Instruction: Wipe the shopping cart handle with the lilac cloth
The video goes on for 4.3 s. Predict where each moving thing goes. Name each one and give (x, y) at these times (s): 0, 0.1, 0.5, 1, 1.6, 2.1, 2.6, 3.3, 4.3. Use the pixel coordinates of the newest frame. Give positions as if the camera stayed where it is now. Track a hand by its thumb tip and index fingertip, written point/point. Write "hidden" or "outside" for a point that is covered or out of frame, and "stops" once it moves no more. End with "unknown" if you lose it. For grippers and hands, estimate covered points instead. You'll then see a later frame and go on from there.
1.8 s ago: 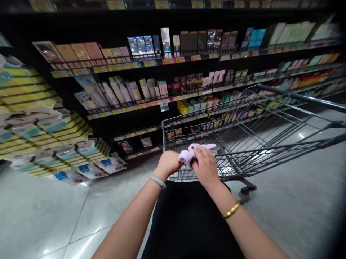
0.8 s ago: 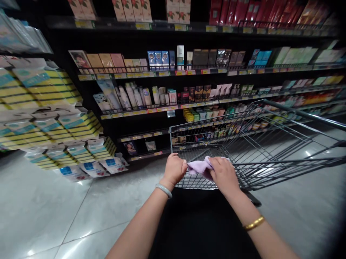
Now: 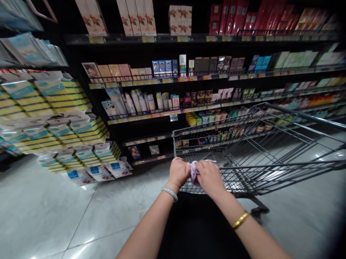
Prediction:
lilac cloth: (195, 170) (193, 172) (196, 171) (210, 171) (211, 172) (200, 172) (196, 170) (196, 170) (214, 170)
right hand: (200, 171)/(196, 165) (196, 170)/(192, 165) (192, 179)/(196, 165) (215, 173)/(211, 165) (219, 174)/(212, 165) (207, 176)/(201, 166) (198, 174)/(194, 165) (199, 173)/(195, 165) (222, 169)/(216, 163)

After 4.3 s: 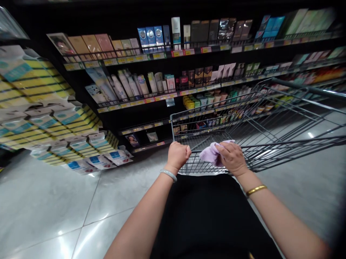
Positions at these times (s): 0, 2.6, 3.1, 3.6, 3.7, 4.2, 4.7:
lilac cloth: (213, 153) hidden hidden (250, 173) (249, 172) (250, 172) (265, 175)
grey wire shopping cart: (242, 131) (251, 123) (251, 123) (253, 124) (253, 123) (250, 124) (255, 126)
left hand: (188, 148)/(186, 155) (237, 162)/(225, 157) (260, 162)/(243, 158) (244, 153)/(237, 149) (230, 146)/(223, 144) (227, 144)/(217, 145) (238, 151)/(228, 151)

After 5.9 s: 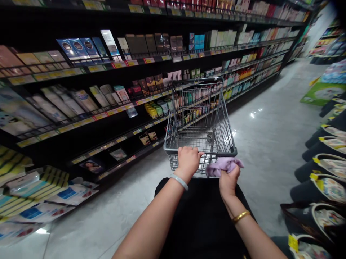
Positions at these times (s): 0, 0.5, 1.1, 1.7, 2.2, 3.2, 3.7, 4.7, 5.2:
lilac cloth: (223, 165) (224, 166) (211, 164) (212, 168) (214, 163) (218, 151) (210, 150) (191, 177) (192, 167)
grey wire shopping cart: (198, 127) (204, 128) (206, 129) (209, 129) (212, 128) (210, 128) (208, 128) (186, 138) (183, 136)
left hand: (203, 153)/(196, 155) (210, 156)/(209, 153) (190, 156)/(190, 155) (208, 157)/(204, 159) (220, 156)/(220, 154) (197, 149)/(198, 153) (204, 156)/(203, 155) (159, 154)/(159, 161) (171, 161)/(173, 171)
right hand: (221, 168)/(230, 163) (224, 165)/(230, 161) (209, 168)/(214, 159) (207, 172)/(210, 164) unknown

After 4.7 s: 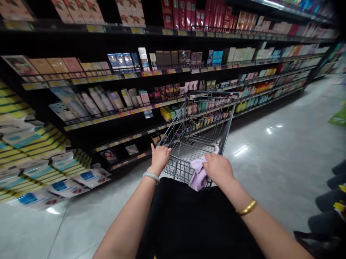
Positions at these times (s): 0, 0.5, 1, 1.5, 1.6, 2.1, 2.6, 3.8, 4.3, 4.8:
lilac cloth: (200, 172) (201, 164) (184, 158) (181, 153) (179, 153) (157, 159) (164, 153) (162, 159) (153, 161) (166, 157)
grey wire shopping cart: (198, 138) (195, 137) (187, 134) (185, 131) (185, 130) (179, 131) (177, 134) (175, 138) stops
left hand: (172, 149)/(172, 156) (183, 156)/(183, 166) (165, 154)/(165, 163) (161, 158)/(163, 164) (159, 157)/(161, 163) (145, 157)/(148, 162) (140, 156)/(141, 160) (130, 160)/(130, 169) (145, 156)/(146, 162) (147, 156)/(147, 163)
right hand: (205, 162)/(205, 161) (206, 160)/(202, 157) (189, 157)/(184, 154) (186, 149)/(183, 145) (184, 148)/(182, 144) (165, 157)/(162, 150) (169, 153)/(169, 146) (169, 156)/(164, 151) (161, 158)/(157, 153) (177, 156)/(173, 148)

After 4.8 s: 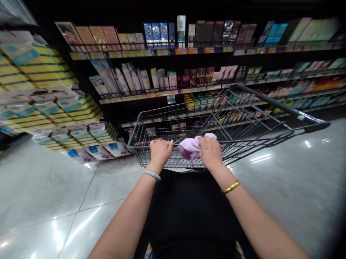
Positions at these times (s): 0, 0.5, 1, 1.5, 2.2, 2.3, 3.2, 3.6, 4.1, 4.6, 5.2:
lilac cloth: (192, 147) (215, 147) (214, 148) (181, 147) (182, 145) (179, 147) (187, 152) (185, 153) (185, 150) (194, 151) (201, 149)
left hand: (173, 141)/(170, 148) (173, 143)/(170, 150) (173, 143)/(170, 150) (174, 143)/(172, 148) (175, 143)/(173, 149) (175, 143)/(173, 149) (175, 143)/(172, 149) (173, 144)/(171, 150) (173, 143)/(171, 149) (183, 143)/(182, 147) (191, 143)/(189, 149)
right hand: (204, 148)/(201, 139) (226, 148)/(221, 139) (225, 149)/(219, 139) (187, 145)/(182, 141) (178, 155)/(180, 142) (176, 151)/(178, 142) (187, 149)/(186, 144) (186, 149)/(185, 145) (188, 149)/(186, 143) (199, 147)/(199, 144) (206, 147)/(205, 143)

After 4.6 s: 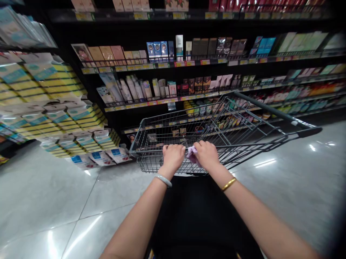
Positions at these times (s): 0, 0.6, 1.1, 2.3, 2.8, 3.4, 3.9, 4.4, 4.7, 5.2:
lilac cloth: (192, 154) (199, 152) (212, 157) (232, 155) (239, 155) (216, 155) (211, 154) (216, 154) (191, 154) (203, 156)
grey wire shopping cart: (205, 135) (204, 135) (205, 136) (207, 136) (207, 135) (208, 134) (207, 135) (207, 133) (208, 133) (213, 134)
left hand: (182, 146)/(181, 151) (190, 146)/(188, 153) (194, 148)/(192, 154) (198, 149)/(194, 153) (199, 149)/(194, 153) (200, 149)/(195, 152) (194, 149)/(192, 152) (183, 147)/(181, 151) (186, 147)/(184, 152) (180, 149)/(177, 153)
right hand: (197, 150)/(197, 147) (204, 150)/(203, 147) (215, 152)/(214, 147) (234, 152)/(230, 145) (245, 153)/(238, 145) (224, 153)/(216, 146) (217, 152)/(213, 145) (220, 149)/(217, 143) (194, 150)/(192, 146) (209, 151)/(205, 147)

